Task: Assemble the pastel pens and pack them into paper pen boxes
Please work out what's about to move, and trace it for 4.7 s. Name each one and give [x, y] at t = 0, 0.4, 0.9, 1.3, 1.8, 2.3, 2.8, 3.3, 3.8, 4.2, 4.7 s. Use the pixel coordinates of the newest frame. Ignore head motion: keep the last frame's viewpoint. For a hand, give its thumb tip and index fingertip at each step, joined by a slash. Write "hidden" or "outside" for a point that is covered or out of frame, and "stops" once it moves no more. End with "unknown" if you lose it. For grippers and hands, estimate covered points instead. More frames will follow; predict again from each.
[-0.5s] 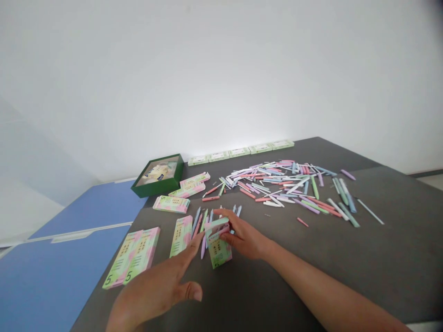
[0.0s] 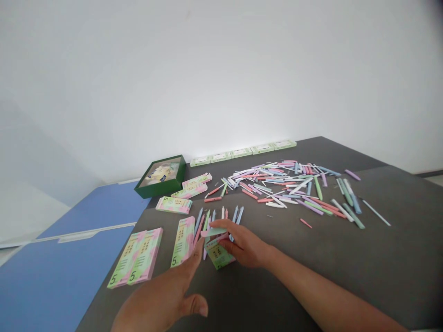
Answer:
pink and green paper pen box: [219, 250] [218, 253] [218, 254] [219, 255] [219, 256] [219, 256] [217, 256] [218, 256] [218, 253] [218, 251] [188, 244]
left hand: [200, 302]/[202, 241] [196, 307]/[202, 253] [198, 302]/[203, 253] [192, 297]/[203, 254] [191, 295]/[203, 253] [188, 296]/[204, 251] [191, 291]/[205, 251] [187, 278]/[196, 234] [201, 286]/[211, 238] [185, 298]/[197, 249] outside/[171, 289]
right hand: [223, 243]/[212, 226] [222, 243]/[210, 240] [222, 241]/[208, 241] [223, 246]/[213, 244] [220, 243]/[212, 244] [216, 242]/[214, 242] [209, 247]/[215, 243] [213, 251]/[206, 251] [223, 253]/[213, 246] [226, 251]/[221, 230] [190, 219]/[194, 215]

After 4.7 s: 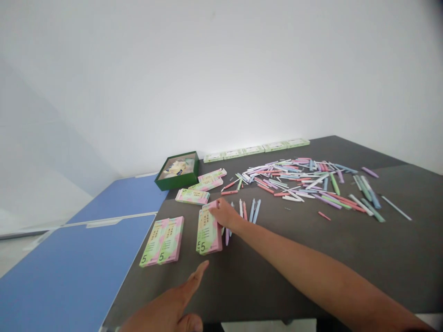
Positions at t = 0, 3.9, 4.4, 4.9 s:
pink and green paper pen box: [210, 230] [219, 217] stops
left hand: [194, 321]/[202, 265] [223, 241]/[215, 213] [227, 258]/[216, 224] [182, 317]/[183, 265]
right hand: [212, 207]/[214, 204] [212, 242]/[206, 222] [213, 207]/[210, 204] [162, 251]/[168, 221]

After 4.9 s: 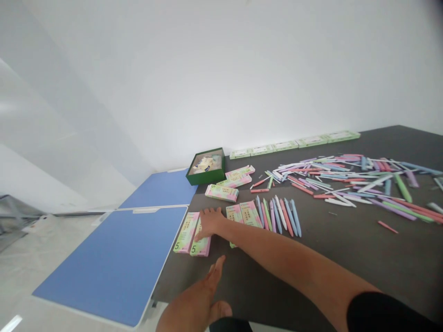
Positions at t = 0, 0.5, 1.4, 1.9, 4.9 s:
pink and green paper pen box: [202, 236] [206, 243] [325, 246] [316, 247] [294, 253]
left hand: [222, 307]/[218, 258] [212, 298]/[206, 260] [314, 273]/[302, 219] [313, 273]/[306, 242] [292, 279]/[290, 255]
right hand: [196, 241]/[199, 214] [201, 227]/[198, 210] [333, 257]/[315, 244] [334, 249]/[315, 240] [303, 244]/[294, 235]

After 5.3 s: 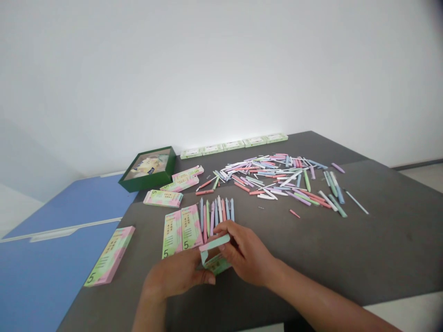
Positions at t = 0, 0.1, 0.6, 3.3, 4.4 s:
pink and green paper pen box: [216, 256] [213, 259] [217, 258] [218, 268] [226, 242]
bunch of pastel blue pens: [230, 209] [230, 209] [230, 209] [264, 229] [245, 232]
left hand: [213, 281]/[223, 249] [214, 284]/[224, 246] [215, 285]/[219, 241] [203, 270]/[219, 243] [234, 262]/[229, 220]
right hand: [220, 248]/[215, 239] [220, 251]/[215, 241] [253, 209]/[241, 204] [242, 241]/[236, 228] [236, 242]/[233, 240]

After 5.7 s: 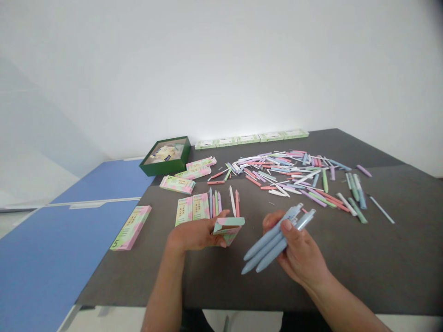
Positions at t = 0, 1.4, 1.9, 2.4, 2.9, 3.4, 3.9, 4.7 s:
bunch of pastel blue pens: [277, 240] [272, 218] [238, 213] [234, 215] [228, 216] hidden hidden hidden
left hand: [225, 246]/[238, 226] [226, 245]/[229, 240] [226, 245]/[226, 240] [226, 246]/[223, 241] [225, 245]/[224, 240] [225, 245]/[224, 239] [224, 244]/[225, 235] [222, 244]/[225, 233]
right hand: [282, 220]/[270, 227] [256, 231]/[244, 224] [229, 223]/[223, 217] [228, 227]/[229, 214] [236, 217]/[232, 212] [236, 217]/[234, 216] [238, 215]/[238, 216] [238, 220]/[231, 216]

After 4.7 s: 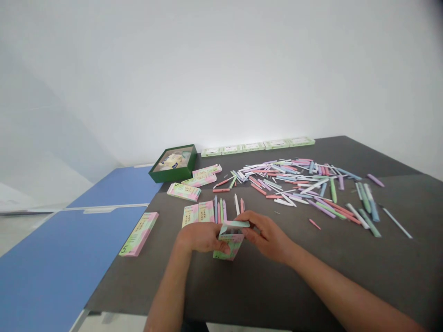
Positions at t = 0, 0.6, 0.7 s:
pink and green paper pen box: [230, 242] [246, 240] [246, 243]
left hand: [228, 255]/[231, 243] [229, 274]/[224, 224] [230, 280]/[225, 224]
right hand: [243, 231]/[236, 225] [250, 216]/[240, 215] [249, 219]/[238, 217]

